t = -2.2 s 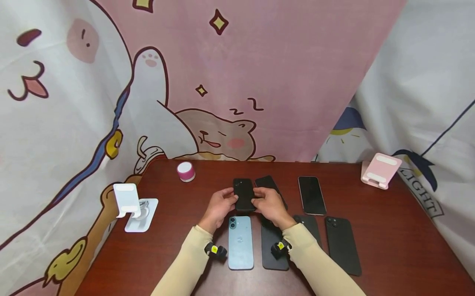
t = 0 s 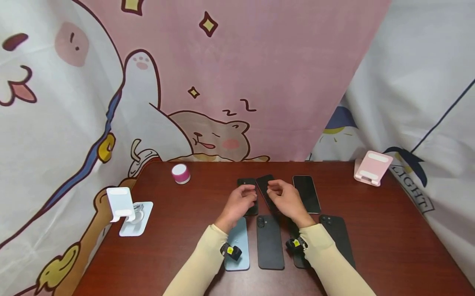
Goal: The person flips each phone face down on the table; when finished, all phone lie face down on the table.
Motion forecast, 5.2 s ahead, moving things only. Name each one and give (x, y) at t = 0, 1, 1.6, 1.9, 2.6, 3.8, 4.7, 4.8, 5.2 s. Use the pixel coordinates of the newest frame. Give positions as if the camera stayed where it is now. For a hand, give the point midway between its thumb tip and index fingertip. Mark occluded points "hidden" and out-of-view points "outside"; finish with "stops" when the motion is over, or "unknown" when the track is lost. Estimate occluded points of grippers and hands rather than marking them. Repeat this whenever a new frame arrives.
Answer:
left hand: (261, 191) (276, 193) (268, 186) (269, 186) (281, 193) (271, 187) (274, 189) stops
right hand: (274, 187) (285, 189) (279, 190) (278, 190) (284, 186) (290, 183) (292, 188) stops

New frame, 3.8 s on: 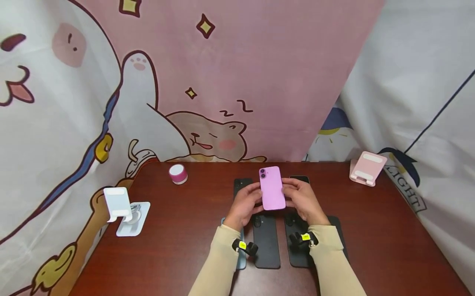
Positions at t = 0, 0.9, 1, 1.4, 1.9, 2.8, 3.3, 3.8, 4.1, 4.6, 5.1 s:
left hand: (267, 187) (270, 189) (270, 189) (271, 189) (270, 187) (296, 188) (300, 188) (298, 185) (301, 186) (305, 185) (305, 189)
right hand: (287, 183) (288, 188) (287, 188) (289, 188) (290, 189) (314, 186) (316, 188) (315, 188) (309, 189) (305, 186) (312, 186)

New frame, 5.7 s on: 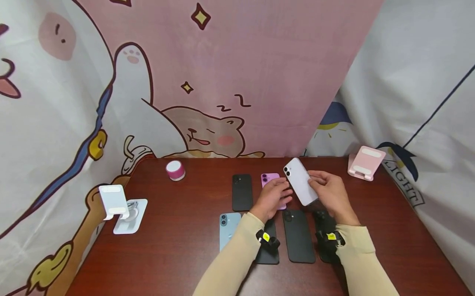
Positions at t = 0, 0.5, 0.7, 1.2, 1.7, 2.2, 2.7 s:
left hand: (294, 182) (294, 181) (293, 180) (293, 180) (300, 185) (305, 187) (304, 183)
right hand: (314, 176) (309, 173) (311, 175) (315, 180) (317, 184) stops

